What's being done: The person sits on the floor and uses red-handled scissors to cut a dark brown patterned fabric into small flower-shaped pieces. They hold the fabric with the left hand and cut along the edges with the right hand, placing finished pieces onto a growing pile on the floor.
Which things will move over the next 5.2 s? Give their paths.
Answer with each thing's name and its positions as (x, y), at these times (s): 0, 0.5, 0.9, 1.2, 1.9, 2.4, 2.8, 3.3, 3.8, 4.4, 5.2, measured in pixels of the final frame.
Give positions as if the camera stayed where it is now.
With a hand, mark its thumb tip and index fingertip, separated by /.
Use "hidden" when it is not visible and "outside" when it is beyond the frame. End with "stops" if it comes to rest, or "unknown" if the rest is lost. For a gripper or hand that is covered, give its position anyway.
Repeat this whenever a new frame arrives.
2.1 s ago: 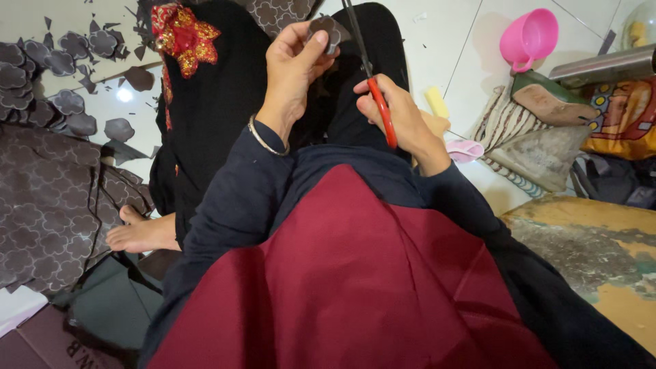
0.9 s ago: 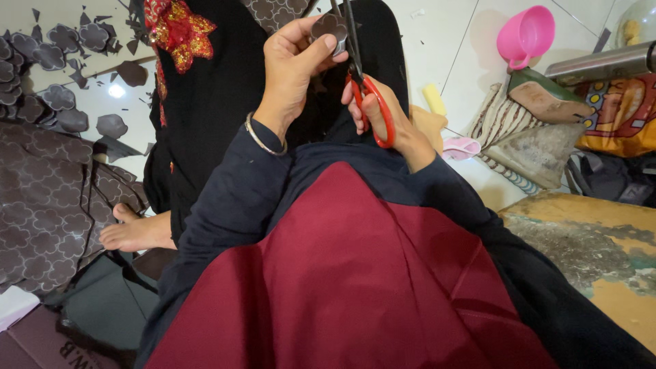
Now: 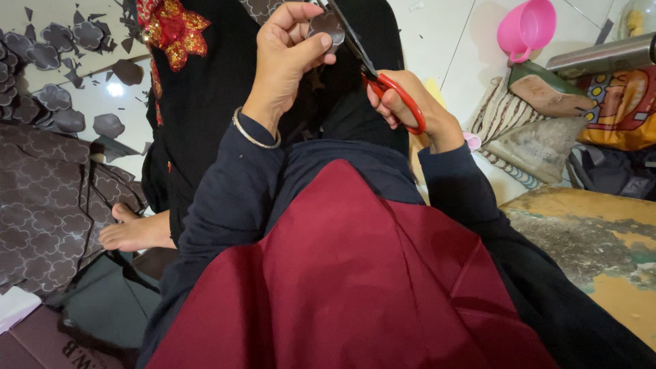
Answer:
red-handled scissors: (372, 74) (368, 75) (368, 76) (363, 77) (359, 78) (363, 68) (350, 74) (351, 72) (351, 75) stops
small brown fabric flower: (327, 30) (327, 33) (326, 34) (326, 32) (326, 30) (319, 22) (313, 19) (316, 19) (311, 23) stops
left hand: (326, 35)/(319, 12) (326, 38)/(317, 16) (327, 40)/(315, 16) (326, 35)/(314, 12) (326, 34)/(315, 15) (321, 29)/(311, 13) (315, 28)/(303, 16) (318, 29)/(306, 13) stops
right hand: (393, 96)/(381, 106) (387, 99)/(370, 106) (388, 100)/(377, 108) (379, 100)/(367, 107) (376, 101)/(358, 110) (374, 84)/(355, 104) (352, 89)/(340, 100) (359, 92)/(341, 102) (363, 93)/(336, 104) (369, 99)/(349, 110) (373, 97)/(354, 115)

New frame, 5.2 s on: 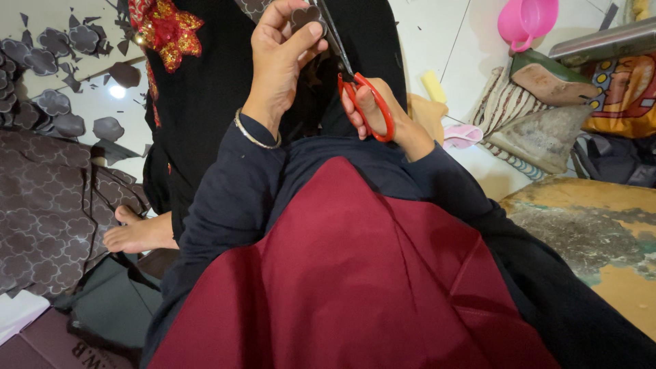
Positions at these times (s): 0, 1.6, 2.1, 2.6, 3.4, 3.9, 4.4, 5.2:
red-handled scissors: (350, 73) (376, 57) (376, 57) (363, 58) (380, 38) (355, 62) (322, 68) (321, 63)
brown patterned fabric scrap: hidden hidden hidden (326, 23) (333, 33) (272, 2) (265, 7) (269, 13)
right hand: (371, 91)/(353, 110) (410, 49)/(366, 89) (407, 47)/(361, 89) (373, 62)/(341, 87) (353, 59)/(359, 59) (349, 82)/(341, 84) (317, 80)/(306, 86) (318, 69)/(300, 82)

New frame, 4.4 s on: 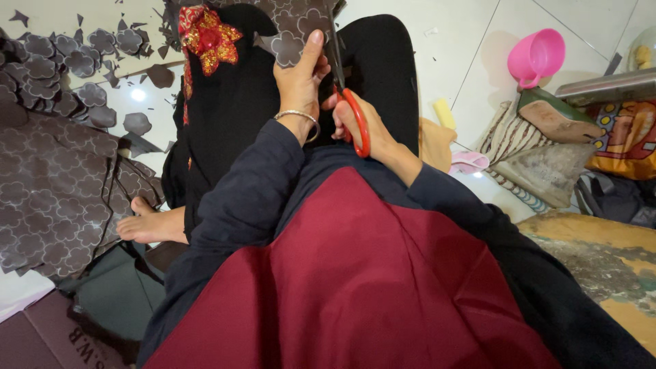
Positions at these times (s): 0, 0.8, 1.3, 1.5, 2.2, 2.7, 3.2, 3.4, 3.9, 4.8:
red-handled scissors: (341, 87) (341, 82) (341, 83) (343, 82) (352, 86) (362, 91) (367, 88) (366, 87) (369, 86) (372, 90)
brown patterned fabric scrap: (295, 29) (298, 34) (299, 34) (298, 33) (296, 30) (304, 30) (314, 34) stops
left hand: (319, 29)/(314, 38) (324, 34)/(317, 44) (324, 33)/(318, 46) (322, 31)/(316, 39) (319, 29)/(315, 32) (323, 37)/(322, 34) (337, 44)/(335, 42) (337, 44)/(336, 42) (339, 48)/(337, 45) (328, 42)/(325, 34)
right hand: (337, 97)/(325, 102) (339, 87)/(320, 98) (341, 90)/(326, 103) (343, 92)/(329, 105) (352, 91)/(344, 112) (372, 107)/(349, 115) (379, 108)/(356, 113) (379, 107)/(359, 115) (391, 110)/(355, 115) (385, 108)/(367, 118)

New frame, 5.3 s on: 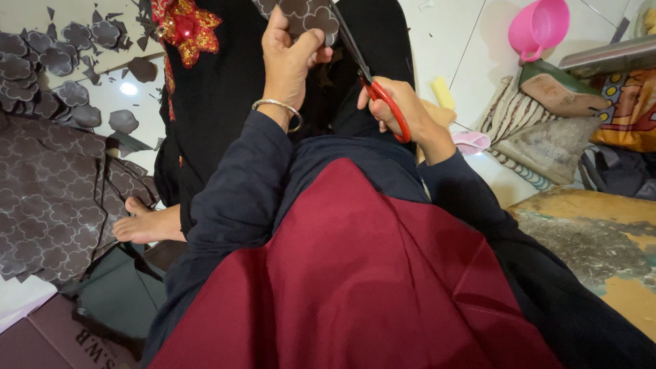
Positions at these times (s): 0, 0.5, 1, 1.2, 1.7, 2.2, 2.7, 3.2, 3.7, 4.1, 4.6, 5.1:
red-handled scissors: (368, 79) (368, 84) (369, 88) (369, 89) (372, 90) (372, 90) (377, 97) (380, 100) (378, 100) (390, 105) (401, 107) (404, 104)
brown patterned fabric scrap: (302, 15) (304, 15) (305, 16) (305, 16) (310, 17) (317, 20) (323, 19) (327, 20) (327, 20) (341, 24) (357, 38) (354, 28)
left hand: (318, 32)/(311, 5) (326, 26)/outside (329, 29)/outside (330, 29)/outside (329, 33)/outside (324, 26)/outside (331, 31)/(323, 6) (331, 38)/(321, 5) (335, 37)/outside (343, 49)/(332, 5) (348, 67)/(343, 13) (341, 51)/(339, 19)
right hand: (376, 106)/(365, 106) (384, 110)/(375, 114) (384, 111)/(374, 118) (380, 112)/(370, 119) (386, 109)/(379, 121) (383, 107)/(380, 125) (388, 113)/(382, 130) (384, 110)/(391, 133) (376, 113)/(386, 132) (388, 118)/(401, 134) (402, 126)/(414, 136) (408, 120)/(412, 136)

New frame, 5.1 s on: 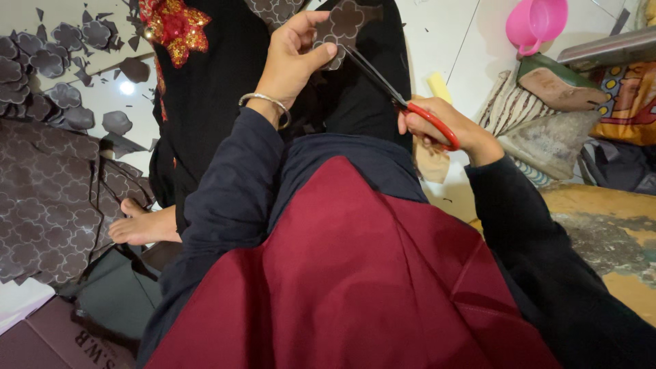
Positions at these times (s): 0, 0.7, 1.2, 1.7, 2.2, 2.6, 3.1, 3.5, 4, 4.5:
red-handled scissors: (401, 100) (396, 100) (383, 92) (382, 90) (382, 89) (380, 86) (384, 83) stops
brown patterned fabric scrap: (346, 25) (360, 36) (365, 33) stops
small brown fabric flower: hidden hidden (338, 61) (337, 60) (335, 57) (335, 46) (331, 40) stops
left hand: (336, 48)/(333, 15) (344, 60)/(342, 17) (345, 62)/(334, 3) (344, 62)/(333, 1) (342, 59)/(332, 1) (341, 49)/(332, 25) (338, 44)/(333, 30) (335, 40)/(332, 27) (341, 48)/(338, 19) (340, 50)/(339, 21)
right hand: (404, 117)/(409, 132) (398, 113)/(401, 130) (386, 104)/(387, 123) (382, 105)/(398, 121) (382, 100)/(397, 120) (377, 98)/(390, 115) (380, 98)/(391, 112) (386, 101)/(392, 114) (384, 103)/(389, 114) (386, 101)/(399, 113)

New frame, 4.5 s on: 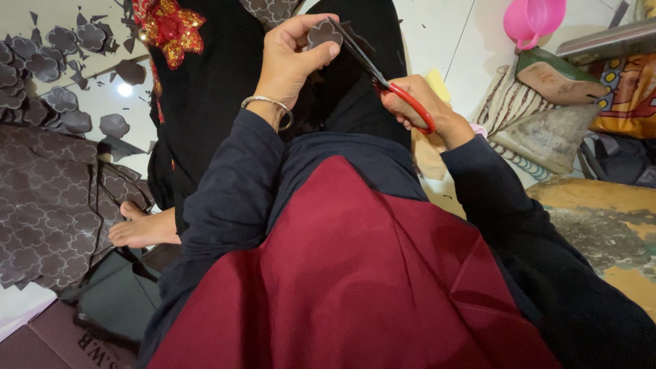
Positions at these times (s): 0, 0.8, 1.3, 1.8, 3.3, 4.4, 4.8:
red-handled scissors: (384, 82) (381, 84) (382, 85) (373, 85) (365, 81) (391, 73) (388, 73)
small brown fabric flower: (324, 37) (325, 40) (324, 41) (323, 39) (323, 36) (152, 9) outside
left hand: (337, 49)/(335, 19) (336, 47)/(336, 16) (334, 45)/(332, 11) (334, 42)/(329, 7) (325, 31)/(317, 33) unknown
right hand: (383, 99)/(397, 110) (384, 103)/(392, 112) (380, 101)/(395, 112) (375, 97)/(380, 117) (366, 90)/(372, 115) (401, 68)/(397, 110) (396, 65)/(391, 108)

